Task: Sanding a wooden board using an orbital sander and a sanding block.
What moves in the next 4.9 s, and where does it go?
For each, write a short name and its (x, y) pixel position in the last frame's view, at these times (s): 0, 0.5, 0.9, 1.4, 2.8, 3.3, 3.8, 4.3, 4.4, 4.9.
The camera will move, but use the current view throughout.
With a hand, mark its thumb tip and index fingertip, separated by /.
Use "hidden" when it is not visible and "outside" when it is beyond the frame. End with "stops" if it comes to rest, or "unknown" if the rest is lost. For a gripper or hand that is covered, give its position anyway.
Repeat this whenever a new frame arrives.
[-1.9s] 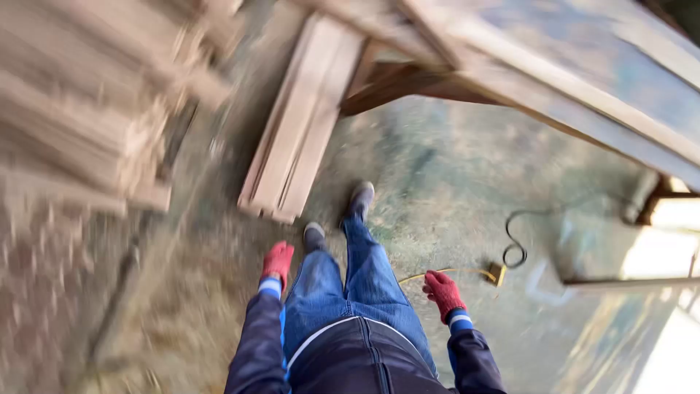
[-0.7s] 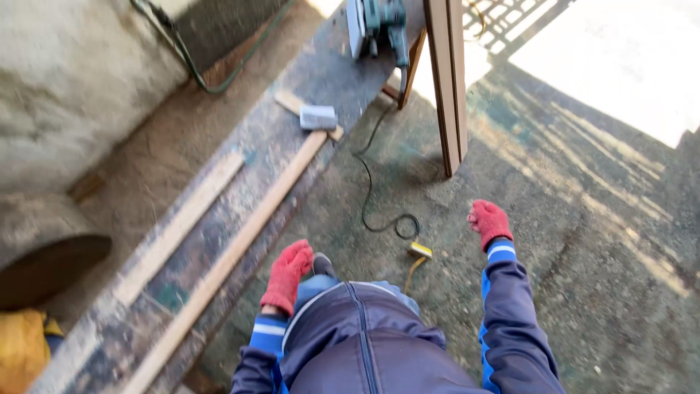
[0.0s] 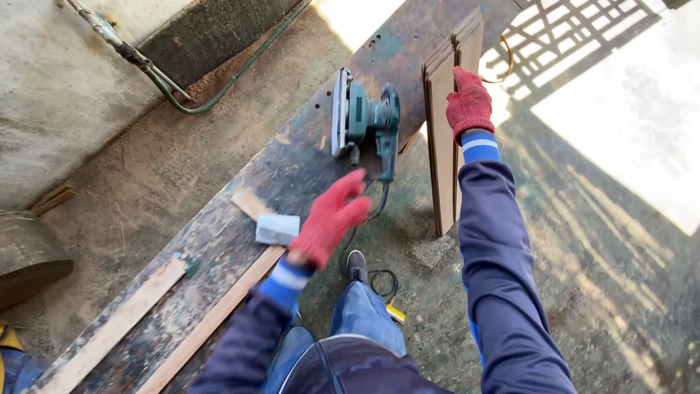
long wooden board: (442, 148) (437, 151) (441, 155) (472, 190) (154, 372) (183, 362) outside (192, 373) (193, 371) (173, 382)
left hand: (366, 204)/(361, 174) (439, 96)/(424, 93) (444, 104)/(429, 90) (488, 175)/(474, 149) outside outside outside (166, 391)/outside stops
right hand: (456, 98)/(457, 70) (451, 88)/(457, 61) (450, 97)/(446, 61) (495, 172)/(498, 158) (241, 186)/(232, 161) (239, 245)/(238, 229) (250, 241)/(255, 229) (235, 247)/(227, 233) (222, 282)/(207, 260) (232, 282)/(221, 255)

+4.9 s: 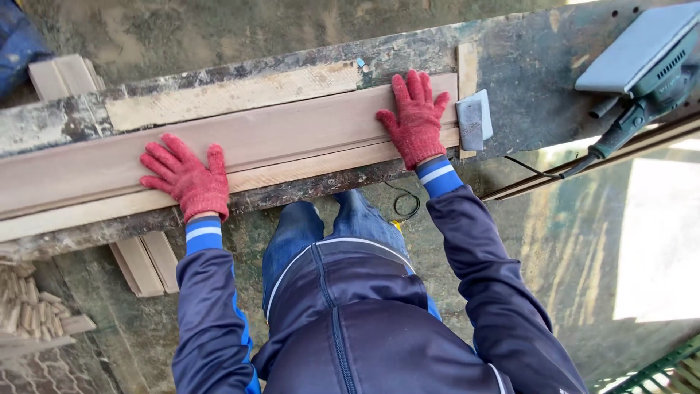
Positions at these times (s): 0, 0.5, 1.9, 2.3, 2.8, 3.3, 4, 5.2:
long wooden board: (224, 144) (238, 135) (193, 175) stops
teal orbital sander: (647, 71) (647, 71) (552, 128) (205, 165) (177, 125) (194, 122) (193, 137) (71, 169)
gray-blue sanding block: (474, 119) (508, 103) (319, 180) stops
left hand: (215, 147)/(163, 138) (229, 146)/(180, 133) (244, 279)/(241, 246) (109, 320)/(175, 258) (26, 223)/(117, 193) (148, 151)/(192, 134) (149, 154)/(189, 131) (7, 217)/(69, 175)
right hand: (377, 113)/(395, 77) (485, 122)/(528, 98) (479, 214)/(491, 198) (206, 276)/(201, 253) (195, 216)/(196, 168) (158, 219)/(165, 167) (142, 214)/(146, 183) (49, 235)/(42, 216)

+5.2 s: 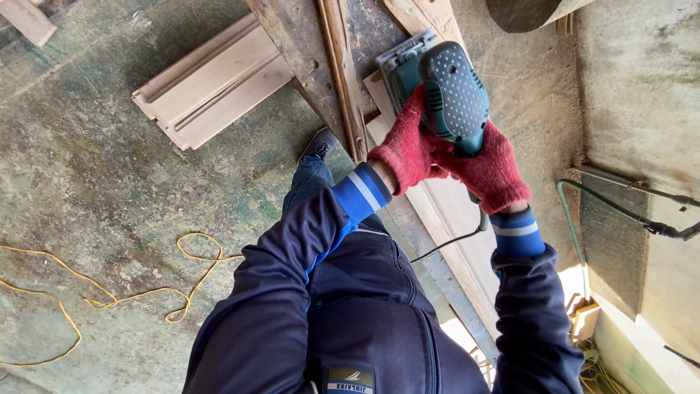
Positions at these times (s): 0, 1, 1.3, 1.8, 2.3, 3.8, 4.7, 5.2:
teal orbital sander: (437, 90) (411, 101) (458, 149) (509, 241) (521, 267) (394, 64) (518, 260) (529, 288)
left hand: (423, 75)/(455, 115) (388, 99)/(425, 136) (443, 139)/(459, 178) (507, 225)/(500, 252) (522, 259)/(503, 278) (369, 74)/(409, 94) (519, 249)/(504, 266) (542, 281)/(516, 306)
right hand: (431, 146)/(454, 139) (411, 163)/(432, 141) (442, 202)/(464, 188) (491, 268)/(499, 276) (493, 294)/(501, 301) (394, 141)/(410, 109) (491, 287)/(501, 291) (494, 307)/(503, 310)

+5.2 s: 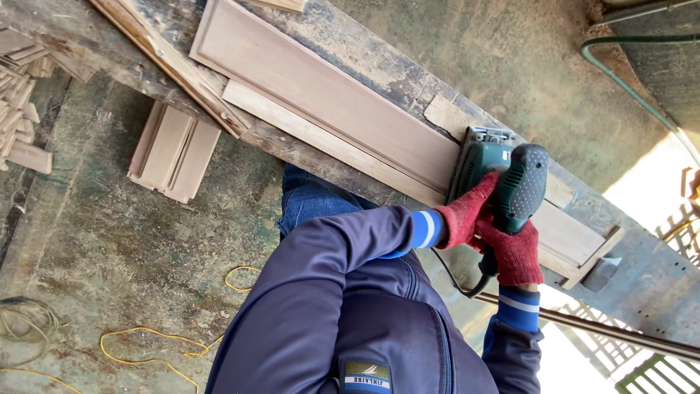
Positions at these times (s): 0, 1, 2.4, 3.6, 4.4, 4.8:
teal orbital sander: (503, 181) (162, 25) (502, 197) (507, 204) (496, 194) (421, 153)
left hand: (502, 166)/(503, 206) (138, 46)/(212, 28) (488, 180)/(515, 211) (555, 211)/(516, 191) (529, 179)/(488, 179) (445, 117)/(431, 120)
right hand: (476, 220)/(493, 218) (194, 97)/(208, 62) (493, 247)/(509, 246) (520, 247)/(522, 211) (506, 228)/(505, 202) (444, 190)/(441, 162)

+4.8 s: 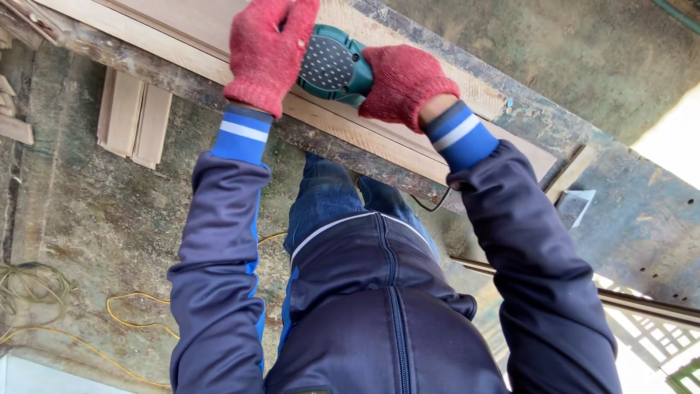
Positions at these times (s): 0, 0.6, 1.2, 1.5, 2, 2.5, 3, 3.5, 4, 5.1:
teal orbital sander: (319, 63) (538, 170) (514, 152) (511, 158) (486, 138) (534, 177) (541, 168) (562, 162) (449, 125) (253, 25)
left hand: (310, 1)/(307, 12) (583, 163)/(542, 153) (556, 139)/(522, 135) (373, 83)/(372, 43) (318, 88)/(279, 48) (321, 89)/(287, 49) (322, 92)/(286, 50) (319, 96)/(285, 56) (313, 98)/(277, 55) (180, 22)/outside
right hand: (372, 111)/(365, 77) (543, 216)/(553, 185) (520, 196)/(525, 159) (542, 215)/(547, 181) (522, 191)/(527, 159) (565, 229)/(575, 197) (574, 226)/(580, 194) (588, 221)/(603, 198) (486, 181)/(492, 149) (295, 79)/(308, 50)

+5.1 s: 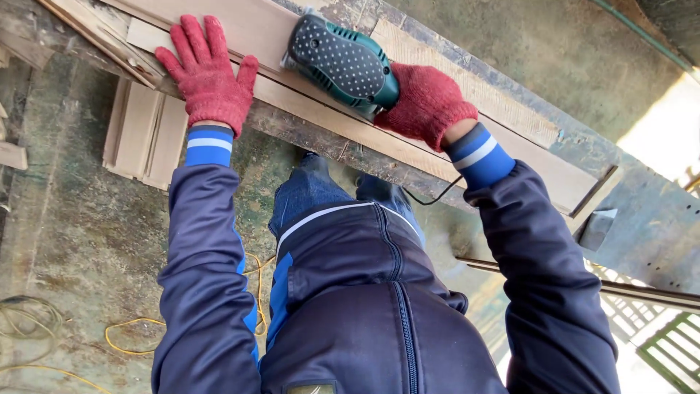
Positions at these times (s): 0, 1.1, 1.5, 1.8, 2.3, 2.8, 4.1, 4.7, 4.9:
teal orbital sander: (339, 66) (548, 177) (474, 143) (425, 107) (275, 51) (153, 31) (472, 139) (347, 62) (272, 33)
left hand: (252, 56)/(206, 17) (227, 62)/(194, 14) (246, 61)/(210, 16) (256, 80)/(230, 41) (112, 32)/outside (179, 50)/outside (527, 148)/(524, 142) (394, 68)/(404, 65) (305, 47)/(325, 28)
right hand: (377, 117)/(387, 89) (567, 226)/(580, 211) (503, 193)/(512, 167) (461, 162)/(467, 130) (327, 103)/(328, 69) (225, 84)/(230, 45) (512, 197)/(530, 180) (396, 122)/(418, 96) (329, 94)/(351, 61)

